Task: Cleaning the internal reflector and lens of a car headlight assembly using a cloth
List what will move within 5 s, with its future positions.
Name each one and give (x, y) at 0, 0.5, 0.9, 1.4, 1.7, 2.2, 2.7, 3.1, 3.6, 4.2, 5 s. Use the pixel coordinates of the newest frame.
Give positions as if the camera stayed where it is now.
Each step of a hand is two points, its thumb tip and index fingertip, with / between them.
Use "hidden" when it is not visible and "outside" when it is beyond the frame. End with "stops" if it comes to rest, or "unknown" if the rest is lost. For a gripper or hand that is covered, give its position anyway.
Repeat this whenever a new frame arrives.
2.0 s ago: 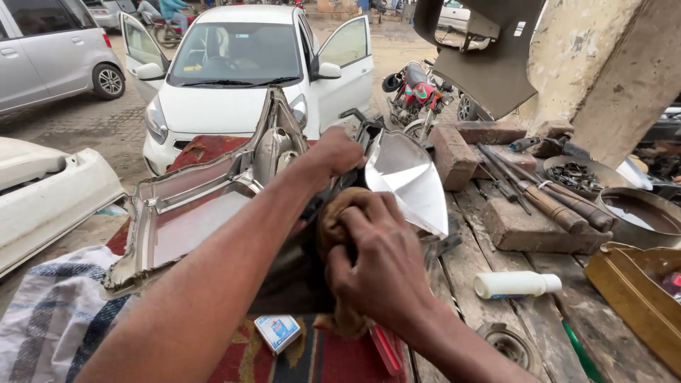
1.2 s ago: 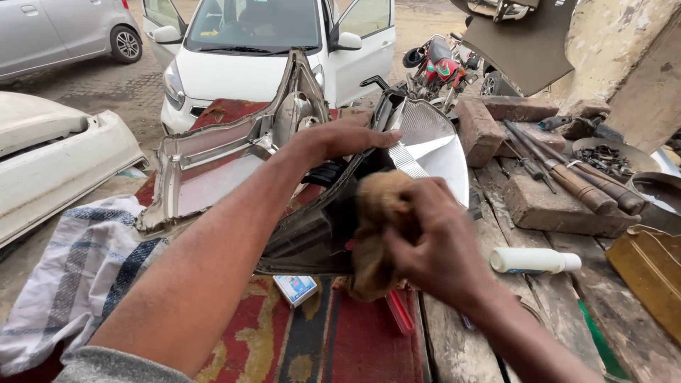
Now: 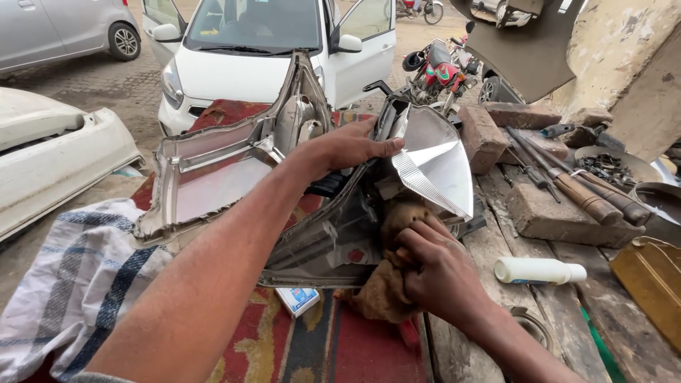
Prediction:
brown rag: (392, 266) (393, 262) (383, 259) (400, 280) (394, 284) (372, 276) (366, 241) (353, 273) (375, 295) (371, 280) (419, 291)
left hand: (405, 144)/(374, 116) (405, 144)/(373, 117) (403, 144)/(372, 114) (404, 144)/(372, 116) (405, 146)/(371, 120) (407, 144)/(371, 117) (405, 145)/(369, 119) (401, 147)/(369, 119) (404, 146)/(372, 119) (405, 148)/(373, 120) (411, 149)/(391, 152)
right hand: (417, 266)/(402, 252) (411, 252)/(391, 237) (403, 258)/(381, 215) (430, 283)/(416, 256) (417, 281)/(411, 280) (395, 270)/(380, 258) (322, 281)/(309, 253) (264, 303)/(259, 282) (306, 309)/(288, 280) (389, 276)/(354, 246) (448, 273)/(442, 267)

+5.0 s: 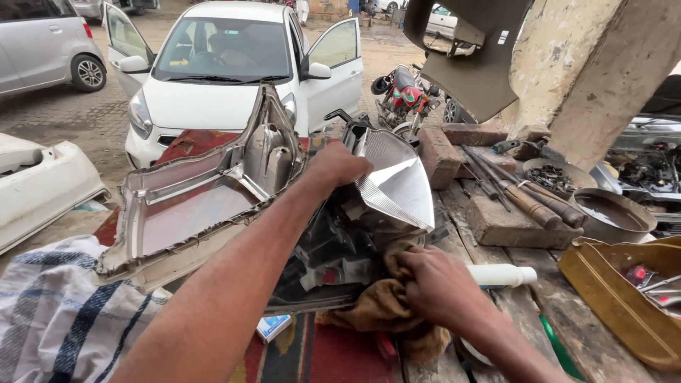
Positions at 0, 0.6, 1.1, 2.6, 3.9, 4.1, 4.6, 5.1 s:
black headlight housing with chrome reflector: (351, 221) (377, 174) (374, 180) (348, 211) (343, 213) stops
brown rag: (388, 303) (424, 265) (421, 262) (435, 251) (429, 283) (431, 264) (395, 281) (391, 285)
left hand: (371, 170)/(354, 173) (386, 128)/(375, 131) (379, 134)/(364, 136) (346, 165)/(340, 160) (342, 169)/(338, 164) (347, 165)/(336, 162) (352, 166)/(324, 144) (352, 167)/(321, 141)
right hand: (413, 283)/(408, 278) (453, 238)/(438, 218) (444, 234)/(432, 213) (459, 205)/(448, 191) (420, 259)/(416, 266) (439, 225)/(433, 212) (381, 235)/(369, 243) (374, 246)/(363, 250)

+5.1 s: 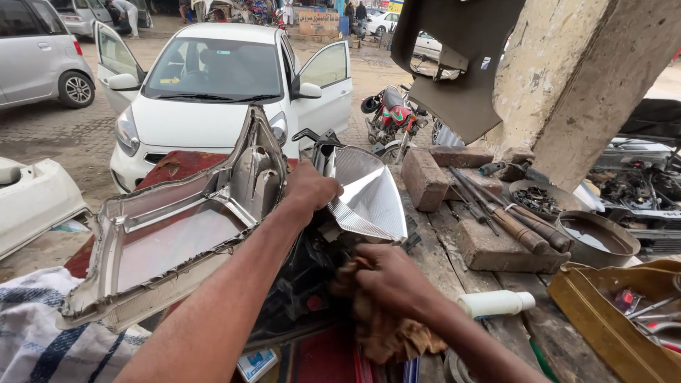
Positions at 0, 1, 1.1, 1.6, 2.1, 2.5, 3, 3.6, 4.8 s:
black headlight housing with chrome reflector: (332, 239) (356, 198) (359, 196) (336, 177) (315, 192) (305, 201) (286, 210) (284, 218) (286, 219)
brown rag: (383, 319) (420, 323) (426, 321) (417, 308) (418, 305) (388, 300) (403, 300) (394, 301) (384, 313)
left hand: (342, 193)/(310, 166) (369, 150)/(365, 141) (373, 144)/(369, 132) (358, 134)/(363, 128) (317, 141)/(349, 114) (307, 148)/(339, 122) (303, 158)/(332, 132) (303, 169)/(332, 148) (303, 168)/(336, 147)
right hand: (364, 276)/(354, 281) (442, 302)/(411, 292) (449, 298)/(425, 291) (419, 280)/(415, 263) (328, 292)/(327, 263) (405, 263)/(379, 252) (328, 322)/(332, 281) (309, 303)/(320, 312) (383, 287)/(379, 268)

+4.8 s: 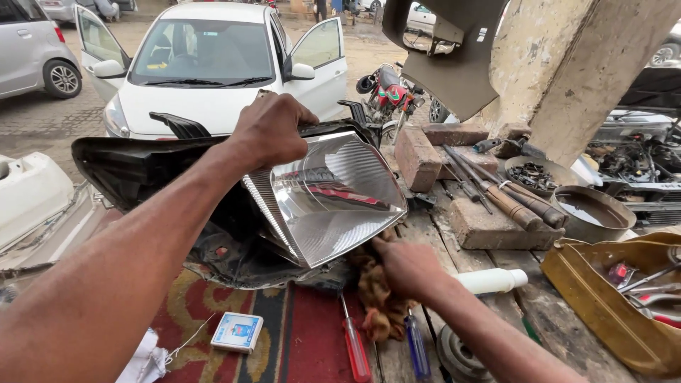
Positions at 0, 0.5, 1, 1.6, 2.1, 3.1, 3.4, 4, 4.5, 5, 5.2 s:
black headlight housing with chrome reflector: (271, 202) (252, 199) (239, 201) (246, 193) (253, 194) (273, 208) (274, 203) (282, 200) (318, 183) (337, 191) (337, 191)
brown rag: (378, 293) (400, 261) (391, 261) (416, 256) (403, 265) (274, 331) (232, 297) (405, 320) (509, 283) (539, 302) (525, 279)
left hand: (286, 148)/(321, 125) (266, 138)/(303, 113) (265, 133)/(304, 117) (267, 130)/(303, 104) (272, 126)/(308, 100) (287, 147)/(297, 139) (292, 151)/(303, 149) (293, 146)/(328, 116) (318, 125)/(349, 89) (331, 135)/(374, 103) (336, 138)/(376, 106)
right hand: (376, 268)/(372, 248) (430, 233)/(420, 237) (416, 249)/(419, 232) (449, 193)/(469, 173) (415, 236)/(425, 222) (277, 317)/(298, 294) (239, 278)/(257, 240) (423, 261)/(403, 247) (505, 263)/(476, 253) (494, 254)/(497, 247) (466, 245)/(483, 176)

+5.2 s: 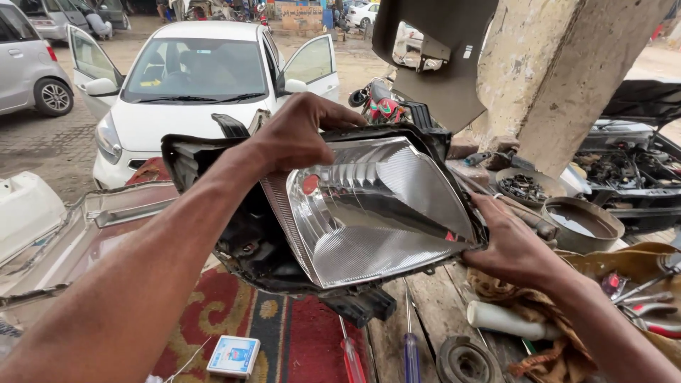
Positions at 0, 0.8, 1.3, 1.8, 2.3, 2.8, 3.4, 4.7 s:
black headlight housing with chrome reflector: (330, 207) (400, 187) (390, 178) (366, 173) (338, 190) (324, 196) (330, 204) (311, 198)
clear headlight lens cover with chrome trim: (101, 234) (101, 234) (145, 231) (107, 231) (106, 246) (105, 244) (133, 239) (133, 239)
white cloth with blue checks: (11, 377) (11, 377) (11, 377) (11, 377) (11, 377) (11, 377) (11, 377) (269, 310)
left hand: (327, 156)/(365, 124) (206, 130)/(204, 162) (225, 233)/(232, 249) (196, 211)/(198, 230) (202, 228)/(203, 234) (203, 231)/(204, 236) (244, 206)/(233, 200) (353, 181)/(352, 177)
right hand: (458, 258)/(472, 189) (487, 175)/(490, 165) (472, 172)/(482, 159) (442, 171)/(450, 167) (399, 172)/(412, 173) (386, 186)/(402, 193) (390, 200)/(410, 204) (361, 190)/(360, 198)

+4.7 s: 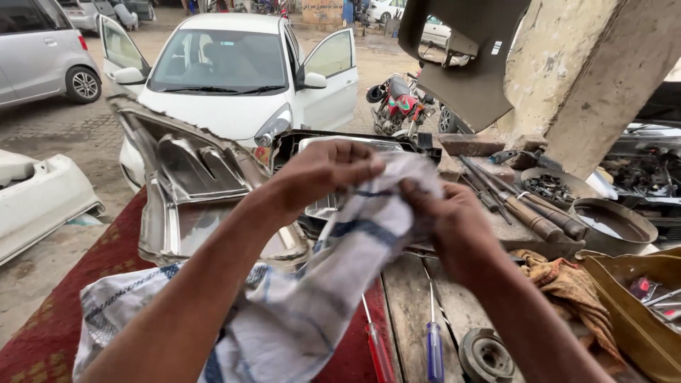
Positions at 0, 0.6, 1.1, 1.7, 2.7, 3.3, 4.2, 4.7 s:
white cloth with blue checks: (309, 287) (439, 291) (454, 259) (376, 221) (386, 280) (400, 279) (399, 271) (402, 272)
left hand: (388, 170)/(383, 168) (307, 252)/(279, 273) (373, 250)/(357, 278) (374, 46)/(394, 80) (378, 175)/(391, 194) (399, 188)/(407, 204) (338, 168)/(345, 184) (363, 166)/(373, 198)
right hand: (393, 180)/(391, 188) (547, 163)/(546, 169) (567, 116)/(549, 133) (423, 267)/(393, 236) (411, 266)/(403, 254) (451, 208)/(419, 194) (442, 233)/(464, 250) (433, 214)/(422, 213)

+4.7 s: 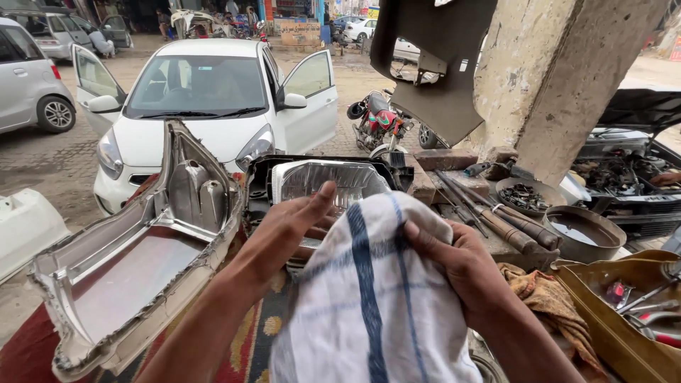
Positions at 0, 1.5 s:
black headlight housing with chrome reflector: (330, 186) (336, 215)
white cloth with blue checks: (372, 298) (461, 254)
left hand: (329, 191)/(346, 220) (346, 160)/(322, 166)
right hand: (405, 233)/(395, 233) (475, 243)/(470, 229)

